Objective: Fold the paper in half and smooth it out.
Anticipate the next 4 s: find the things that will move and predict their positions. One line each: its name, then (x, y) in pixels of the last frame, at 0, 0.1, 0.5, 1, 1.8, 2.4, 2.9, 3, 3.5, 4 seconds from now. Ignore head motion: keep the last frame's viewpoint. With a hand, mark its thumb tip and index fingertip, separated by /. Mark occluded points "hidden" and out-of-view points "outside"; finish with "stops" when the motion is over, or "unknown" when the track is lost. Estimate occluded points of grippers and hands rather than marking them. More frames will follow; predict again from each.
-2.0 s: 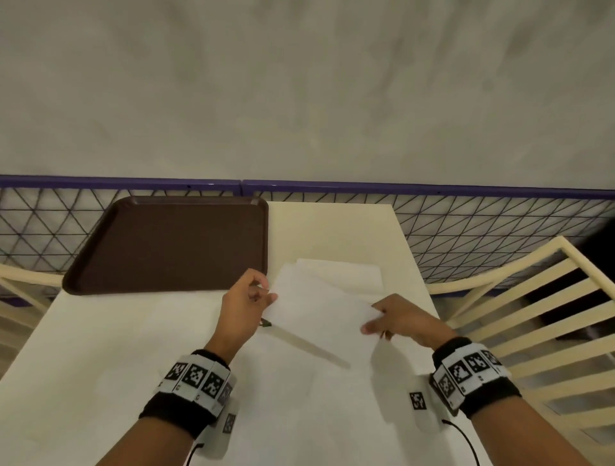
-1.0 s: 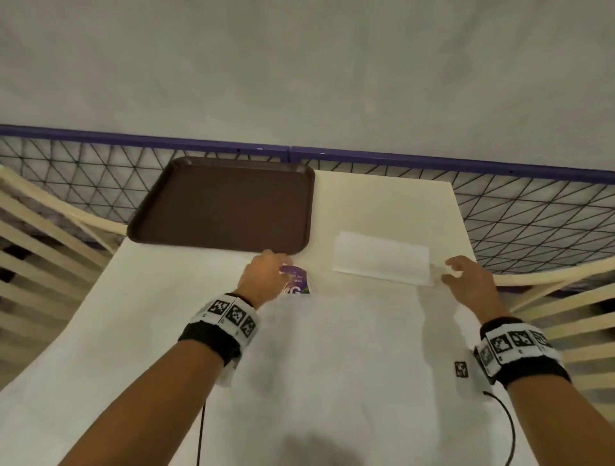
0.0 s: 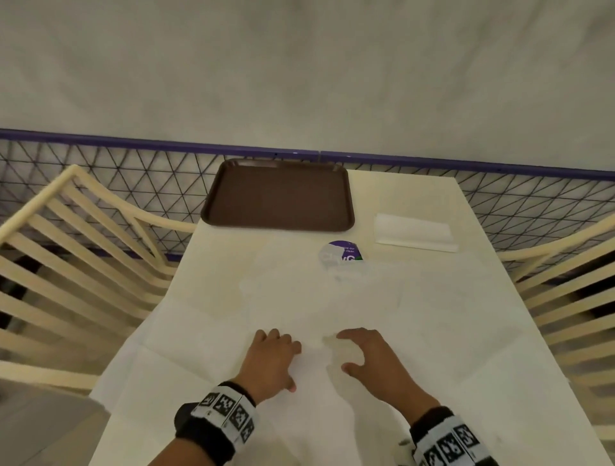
white paper sheet: (312, 394) (312, 400) (331, 345) (357, 346) (342, 342) (341, 349) (341, 349) (341, 349) (359, 342) (397, 285)
left hand: (297, 377)/(298, 342) (301, 376)/(304, 358) (280, 315)/(290, 312) (294, 373)/(314, 365) (297, 362)/(296, 336) (334, 377)/(331, 346) (296, 344)/(288, 333) (304, 334)/(282, 325) (340, 330)/(334, 334) (382, 249)/(381, 248)
right hand: (339, 363)/(335, 332) (325, 379)/(320, 329) (375, 317)/(376, 314) (408, 376)/(392, 367) (382, 346)/(389, 337) (342, 385)/(338, 343) (380, 385)/(372, 345) (377, 381)/(375, 344) (375, 354)/(386, 312) (408, 310)/(405, 296)

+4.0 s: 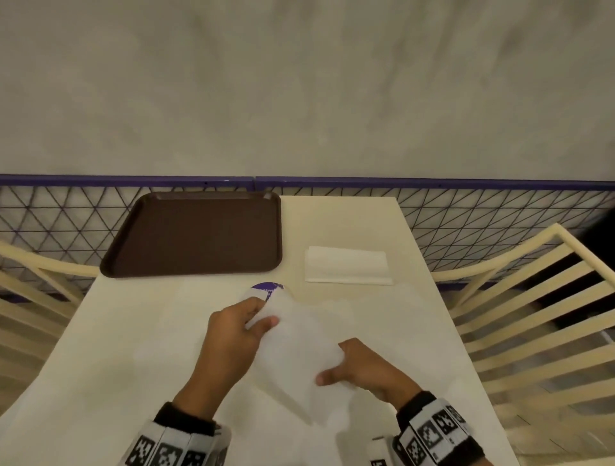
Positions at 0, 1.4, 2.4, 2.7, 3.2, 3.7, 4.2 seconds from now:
white paper sheet: (296, 356) (346, 266) stops
white paper sheet: hidden hidden outside outside (168, 447) (258, 404) (268, 448)
left hand: (276, 314)/(274, 312) (271, 290)/(272, 273) (24, 426)/(20, 415) (83, 404)/(63, 404) (152, 358)/(156, 318) (198, 417)/(188, 426) (212, 452)/(213, 446)
right hand: (314, 381)/(313, 363) (396, 281)/(400, 268) (298, 450)/(290, 450) outside/(194, 442) (231, 438)/(228, 421) (319, 431)/(322, 421) (319, 446)/(315, 449)

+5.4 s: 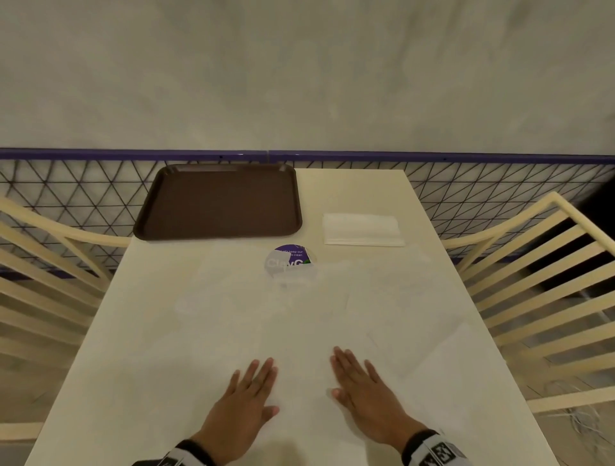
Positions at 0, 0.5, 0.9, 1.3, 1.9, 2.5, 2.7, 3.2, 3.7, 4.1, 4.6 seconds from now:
white paper sheet: (303, 370) (328, 351) (330, 347) (331, 331) (369, 222) (359, 230) stops
white paper sheet: hidden hidden hidden hidden hidden hidden hidden (418, 282) (425, 299) (398, 242) (339, 274)
left hand: (272, 398)/(271, 368) (305, 344)/(311, 305) (306, 334)/(310, 324) (328, 316)/(326, 315) (328, 223)/(318, 214) (337, 240)/(330, 230) (335, 236)/(332, 225) (377, 266)/(359, 251) (390, 255)/(389, 256) (377, 214)/(387, 206) (286, 283)/(288, 269)
right hand: (335, 382)/(333, 356) (350, 385)/(342, 350) (353, 384)/(339, 355) (340, 341)/(338, 296) (398, 233)/(404, 220) (393, 234)/(386, 232) (398, 239)/(390, 232) (463, 272)/(458, 265) (460, 326)/(454, 321) (421, 243)/(428, 222) (375, 290)/(377, 274)

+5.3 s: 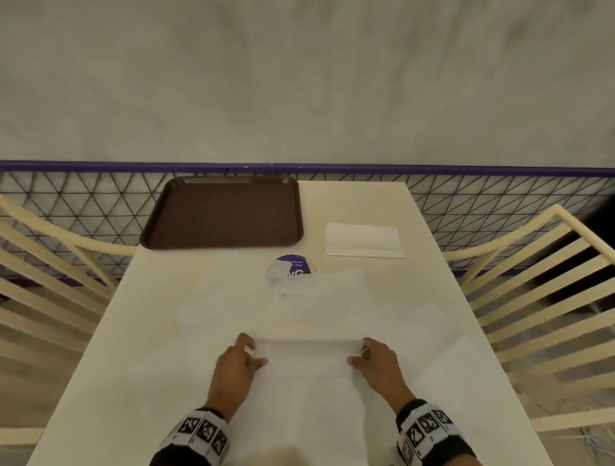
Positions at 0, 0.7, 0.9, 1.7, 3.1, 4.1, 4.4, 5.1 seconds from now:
white paper sheet: (307, 357) (309, 359) (309, 359) (312, 349) (363, 224) (362, 240) stops
white paper sheet: (461, 394) (461, 394) (461, 394) (461, 394) (461, 394) (461, 394) (418, 383) (324, 327)
left hand: (266, 356)/(256, 351) (301, 390)/(306, 359) (301, 385)/(306, 354) (292, 349)/(294, 307) (328, 219)/(334, 217) (410, 333)/(389, 315) (388, 356)/(372, 330) (290, 286)/(289, 290)
right hand: (348, 355)/(359, 356) (348, 349)/(355, 329) (306, 390)/(305, 350) (342, 395)/(345, 362) (387, 231)/(402, 230) (462, 289)/(462, 281) (480, 344)/(477, 335) (366, 330)/(372, 332)

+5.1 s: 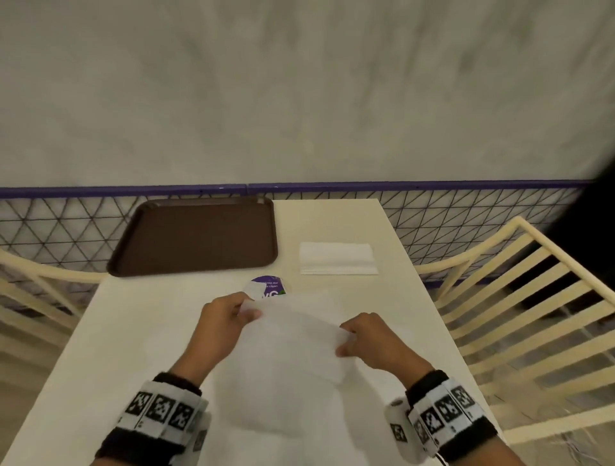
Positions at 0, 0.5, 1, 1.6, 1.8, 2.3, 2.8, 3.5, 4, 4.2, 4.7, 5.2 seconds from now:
white paper sheet: (293, 351) (273, 363) (278, 380) (282, 382) (282, 382) (282, 382) (297, 377) (322, 267) (337, 251) (337, 253) stops
left hand: (257, 311)/(256, 316) (228, 398)/(227, 401) (238, 378)/(236, 350) (281, 442)/(288, 401) (268, 436)/(274, 400) (263, 405)/(270, 362) (271, 367)/(273, 362) (290, 261)/(273, 248) (306, 243)/(300, 237) (306, 250)/(306, 243) (322, 268)/(321, 261) (318, 409)/(326, 364)
right hand: (335, 351)/(341, 354) (332, 387)/(323, 381) (325, 370)/(332, 372) (302, 402)/(294, 379) (305, 433)/(299, 396) (337, 420)/(333, 386) (331, 419)/(324, 382) (357, 287)/(364, 285) (365, 260)/(373, 259) (364, 265)/(374, 260) (379, 266)/(377, 260) (382, 364)/(375, 356)

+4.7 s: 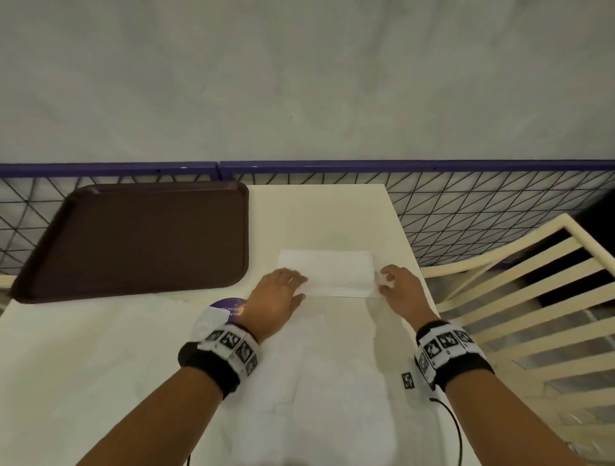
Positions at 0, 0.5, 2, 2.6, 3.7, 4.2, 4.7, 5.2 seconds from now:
white paper sheet: hidden (325, 453) outside outside (278, 460) (272, 462) (246, 424) (321, 259)
left hand: (306, 295)/(306, 280) outside/(304, 435) outside outside outside/(263, 405) outside/(233, 412) (231, 409)/(230, 390) (264, 252)/(280, 250)
right hand: (382, 287)/(380, 277) (380, 449)/(371, 452) outside (307, 463)/outside outside/(320, 460) outside (272, 457)/(276, 416) (366, 266)/(378, 270)

